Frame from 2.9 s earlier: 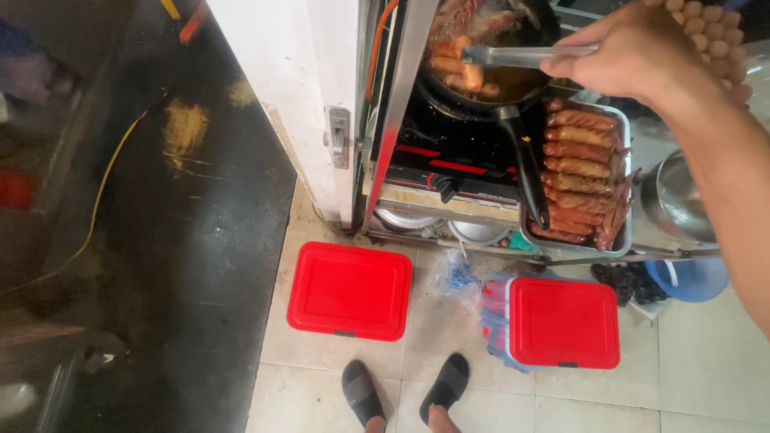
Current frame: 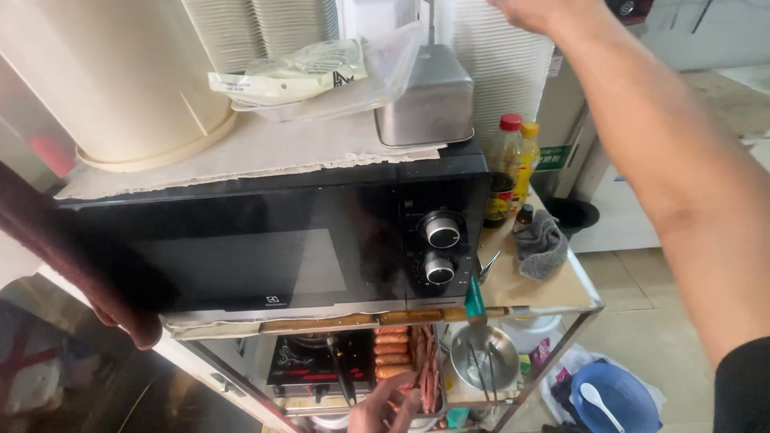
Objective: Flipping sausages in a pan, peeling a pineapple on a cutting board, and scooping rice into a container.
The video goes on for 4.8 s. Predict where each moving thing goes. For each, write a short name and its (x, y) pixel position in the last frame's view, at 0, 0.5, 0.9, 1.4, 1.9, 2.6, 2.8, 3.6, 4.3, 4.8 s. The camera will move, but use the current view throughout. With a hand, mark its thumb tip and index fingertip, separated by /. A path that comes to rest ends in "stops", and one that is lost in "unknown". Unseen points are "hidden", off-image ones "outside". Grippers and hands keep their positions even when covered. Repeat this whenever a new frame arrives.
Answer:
white plastic rice spoon: (598, 403) (598, 403) (598, 403) (598, 403) (598, 403) (598, 403) (598, 403) (598, 403) outside outside
left hand: (417, 391)/(416, 378) (397, 401)/(400, 383) outside outside outside outside outside unknown

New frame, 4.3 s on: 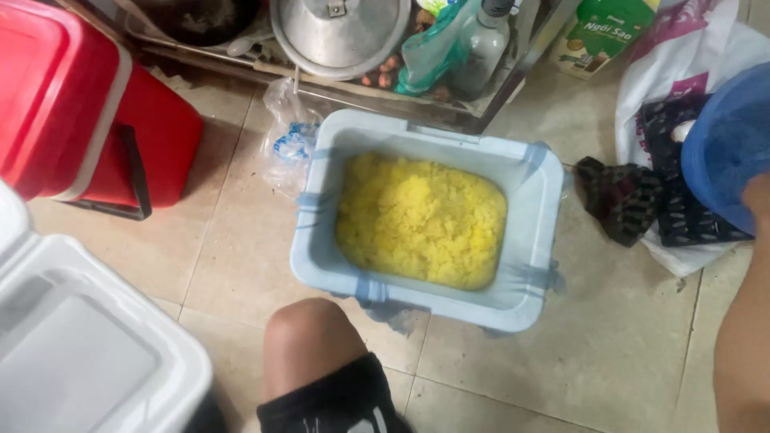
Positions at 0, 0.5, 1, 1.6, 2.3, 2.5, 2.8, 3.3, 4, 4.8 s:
white foam clamshell box: hidden (86, 370) (29, 365) (45, 386) (197, 366) (243, 329) (328, 316) (331, 325) (273, 379) (268, 372)
white plastic rice spoon: (578, 200) (440, 230) (414, 261) (458, 257) (421, 265) (420, 259) (421, 244) (312, 279) (447, 230) (401, 261)
portion of yellow sticky rice: hidden hidden hidden hidden (395, 259) (392, 257) (373, 239) (291, 254) (245, 321) (234, 319)

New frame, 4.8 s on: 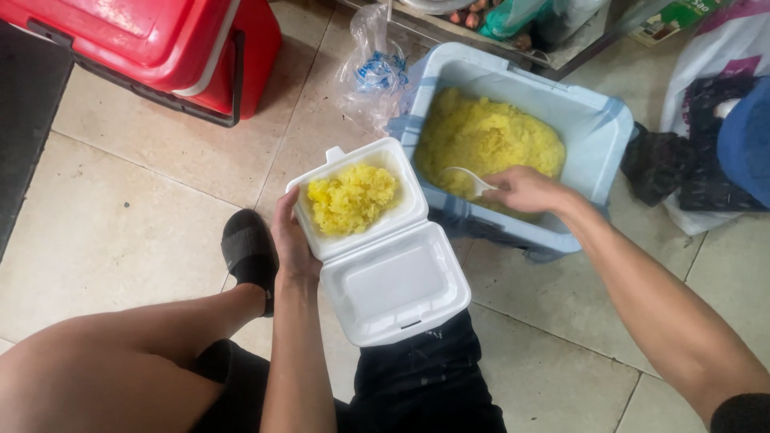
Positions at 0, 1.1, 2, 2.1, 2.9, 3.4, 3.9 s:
white foam clamshell box: (377, 243) (441, 215) (372, 243) (371, 243) (392, 224) (435, 223) (436, 233)
white plastic rice spoon: (470, 179) (464, 144) (463, 169) (455, 179) (480, 150) (442, 138) (488, 142)
portion of yellow sticky rice: (351, 198) (410, 171) (350, 200) (349, 200) (369, 182) (416, 175) (417, 183)
left hand: (296, 179)/(330, 179) (343, 160)/(377, 159) (291, 187)/(327, 184) (290, 187)/(327, 184) (308, 181)/(341, 174) (351, 162)/(383, 165) (344, 168)/(381, 169)
right hand: (484, 196)/(476, 187) (496, 177)/(476, 140) (481, 187)/(467, 176) (469, 192)/(457, 184) (502, 173)/(488, 176) (472, 169)/(452, 130) (512, 176)/(498, 128)

